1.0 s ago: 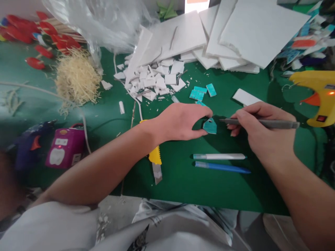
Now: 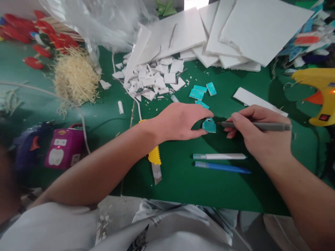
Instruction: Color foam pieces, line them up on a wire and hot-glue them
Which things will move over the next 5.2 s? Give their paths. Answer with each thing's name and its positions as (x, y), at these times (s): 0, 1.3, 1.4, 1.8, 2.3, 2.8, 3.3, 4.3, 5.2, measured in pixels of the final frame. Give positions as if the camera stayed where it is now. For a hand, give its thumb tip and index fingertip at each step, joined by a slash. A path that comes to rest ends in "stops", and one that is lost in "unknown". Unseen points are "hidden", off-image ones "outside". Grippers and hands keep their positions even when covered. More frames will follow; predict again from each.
gray marker pen: (254, 125) (249, 125) (249, 125) (246, 125) (244, 126) (241, 126) (253, 126) (254, 128) (251, 128)
right hand: (227, 115)/(229, 123) (222, 116)/(227, 123) (223, 116)/(226, 123) (218, 114)/(222, 122) (219, 117)/(223, 123) (217, 115)/(219, 122) (225, 115)/(226, 123) (228, 116)/(228, 124) (223, 118)/(224, 125)

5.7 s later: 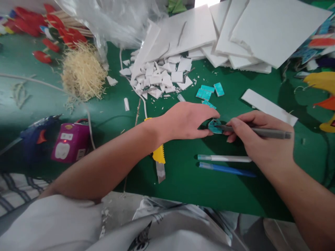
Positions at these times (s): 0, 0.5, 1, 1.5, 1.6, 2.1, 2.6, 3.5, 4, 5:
gray marker pen: (254, 131) (253, 131) (253, 131) (253, 131) (254, 131) (251, 132) (249, 132) (265, 133) (264, 134) (258, 133)
right hand: (226, 119)/(229, 127) (227, 120)/(229, 127) (227, 120)/(229, 127) (227, 121)/(229, 127) (228, 121)/(230, 128) (222, 121)/(225, 127) (221, 122)/(225, 126) (236, 119)/(233, 127) (235, 120)/(233, 129) (231, 121)/(228, 129)

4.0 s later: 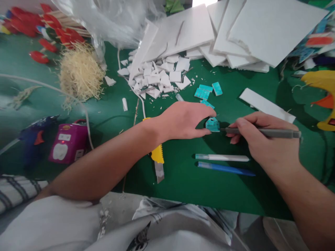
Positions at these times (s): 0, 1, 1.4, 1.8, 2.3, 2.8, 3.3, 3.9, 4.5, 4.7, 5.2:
gray marker pen: (262, 132) (256, 132) (255, 133) (252, 133) (259, 134) (254, 136) (251, 135) (252, 133) (258, 131) stops
left hand: (208, 129)/(210, 117) (207, 129)/(210, 119) (207, 128)/(209, 120) (207, 128)/(209, 120) (205, 131)/(211, 122) (203, 128)/(209, 123) (203, 128)/(209, 124) (203, 128)/(210, 123) (204, 128)/(211, 121) stops
right hand: (233, 119)/(232, 128) (229, 120)/(226, 128) (228, 121)/(226, 130) (225, 120)/(225, 129) (230, 120)/(227, 129) (224, 123)/(225, 129) (224, 124)/(225, 129) (224, 122)/(224, 128) (232, 119)/(229, 127) (229, 119)/(228, 128) (230, 119)/(226, 127)

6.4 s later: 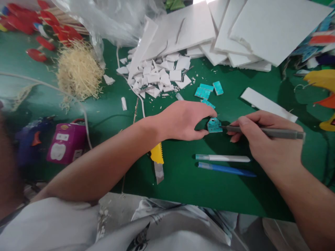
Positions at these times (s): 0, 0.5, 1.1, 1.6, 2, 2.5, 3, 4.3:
gray marker pen: (263, 132) (264, 134) (262, 136) (262, 135) (261, 135) (258, 135) (260, 136) (251, 135)
right hand: (235, 118)/(231, 124) (234, 119)/(232, 128) (233, 120)/(231, 129) (231, 122)/(229, 131) (234, 121)/(230, 132) (228, 121)/(227, 130) (229, 121)/(226, 131) (222, 123)/(224, 130)

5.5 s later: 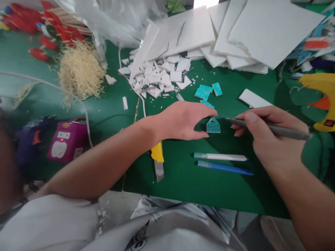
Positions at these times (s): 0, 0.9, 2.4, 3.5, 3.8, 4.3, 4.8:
gray marker pen: (267, 128) (258, 128) (289, 127) (298, 123) (296, 119) (288, 122) (274, 127)
translucent pen cap: (180, 98) (180, 98) hidden hidden hidden (194, 93) (215, 111)
left hand: (206, 131)/(212, 116) (205, 130)/(211, 119) (196, 103)/(190, 102) (173, 104)/(177, 103) (176, 102)/(180, 99) (201, 100)/(196, 95) (212, 106)/(210, 105)
right hand: (242, 111)/(239, 119) (232, 111)/(230, 122) (269, 104)/(255, 112) (289, 106)/(271, 97) (279, 102)/(265, 95) (270, 110)/(263, 100) (278, 125)/(256, 117)

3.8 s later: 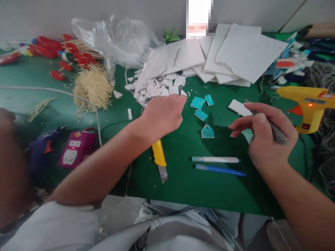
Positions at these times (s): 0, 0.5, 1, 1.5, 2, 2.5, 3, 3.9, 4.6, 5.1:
gray marker pen: (267, 123) (261, 126) (248, 130) (246, 131) (231, 135) (207, 147) (191, 148) (187, 149) stops
teal house-shaped foam piece: (208, 132) (208, 132) (208, 132) (208, 132) (208, 132) (208, 132) (208, 132) (211, 136) (209, 137) (213, 137)
translucent pen cap: hidden (189, 105) (206, 119) (214, 124) hidden hidden hidden hidden hidden hidden
left hand: (174, 112)/(178, 109) (195, 110)/(190, 106) (203, 115)/(201, 114) (213, 124)/(209, 122) (221, 137)/(211, 130) (198, 144)/(197, 148) (181, 144)/(177, 139) (194, 123)/(193, 112) (196, 123)/(195, 111) (198, 126)/(191, 118)
right hand: (252, 111)/(242, 106) (247, 117)/(241, 110) (249, 128)/(235, 123) (242, 128)/(230, 122) (233, 139)/(220, 129) (267, 110)/(244, 116) (210, 137)/(209, 115) (211, 141)/(206, 116) (212, 141)/(203, 125) (215, 139)/(210, 127)

